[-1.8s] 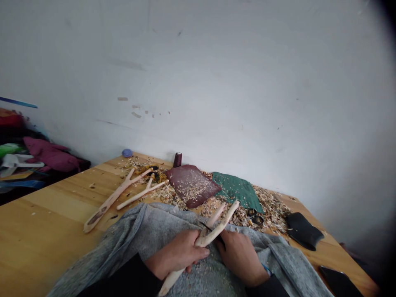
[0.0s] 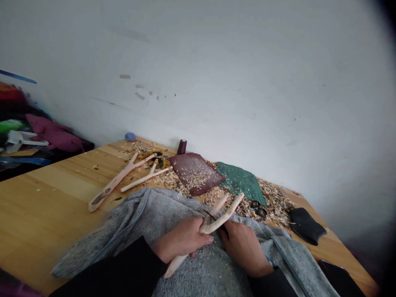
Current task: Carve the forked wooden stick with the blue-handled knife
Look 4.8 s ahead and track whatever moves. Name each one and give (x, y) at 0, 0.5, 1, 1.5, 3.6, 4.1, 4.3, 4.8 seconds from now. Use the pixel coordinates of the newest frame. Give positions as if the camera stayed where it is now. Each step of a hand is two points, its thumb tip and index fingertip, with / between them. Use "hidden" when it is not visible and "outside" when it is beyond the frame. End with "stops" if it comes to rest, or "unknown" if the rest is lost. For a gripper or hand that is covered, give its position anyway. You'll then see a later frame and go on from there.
pale forked wooden stick: (203, 229) (203, 229) (203, 229) (203, 229) (201, 216) (198, 212) (201, 212) (198, 210)
dark-bladed carving knife: (221, 225) (220, 225) (221, 226) (221, 226) (212, 213) (220, 201) (221, 189) (234, 202)
left hand: (211, 241)/(206, 238) (211, 240)/(205, 238) (211, 240)/(206, 238) (211, 241)/(205, 238) (212, 216)/(201, 226) (212, 206)/(204, 221) (214, 211)/(207, 224) (210, 211)/(205, 215)
right hand: (222, 228)/(222, 230) (222, 228)/(222, 230) (222, 228)/(221, 230) (223, 228)/(221, 230) (213, 218)/(212, 218) (221, 206)/(220, 206) (223, 194)/(223, 193) (237, 206)/(236, 206)

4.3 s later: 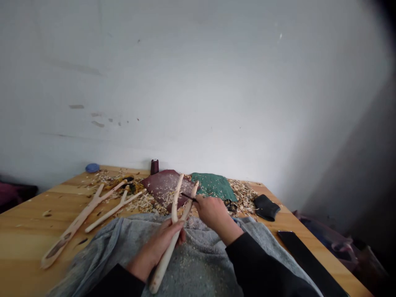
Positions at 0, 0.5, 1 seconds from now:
dark-bladed carving knife: (194, 199) (207, 207) outside
right hand: (195, 203)/(196, 202) (209, 210)/(209, 211) (228, 291)/(230, 291)

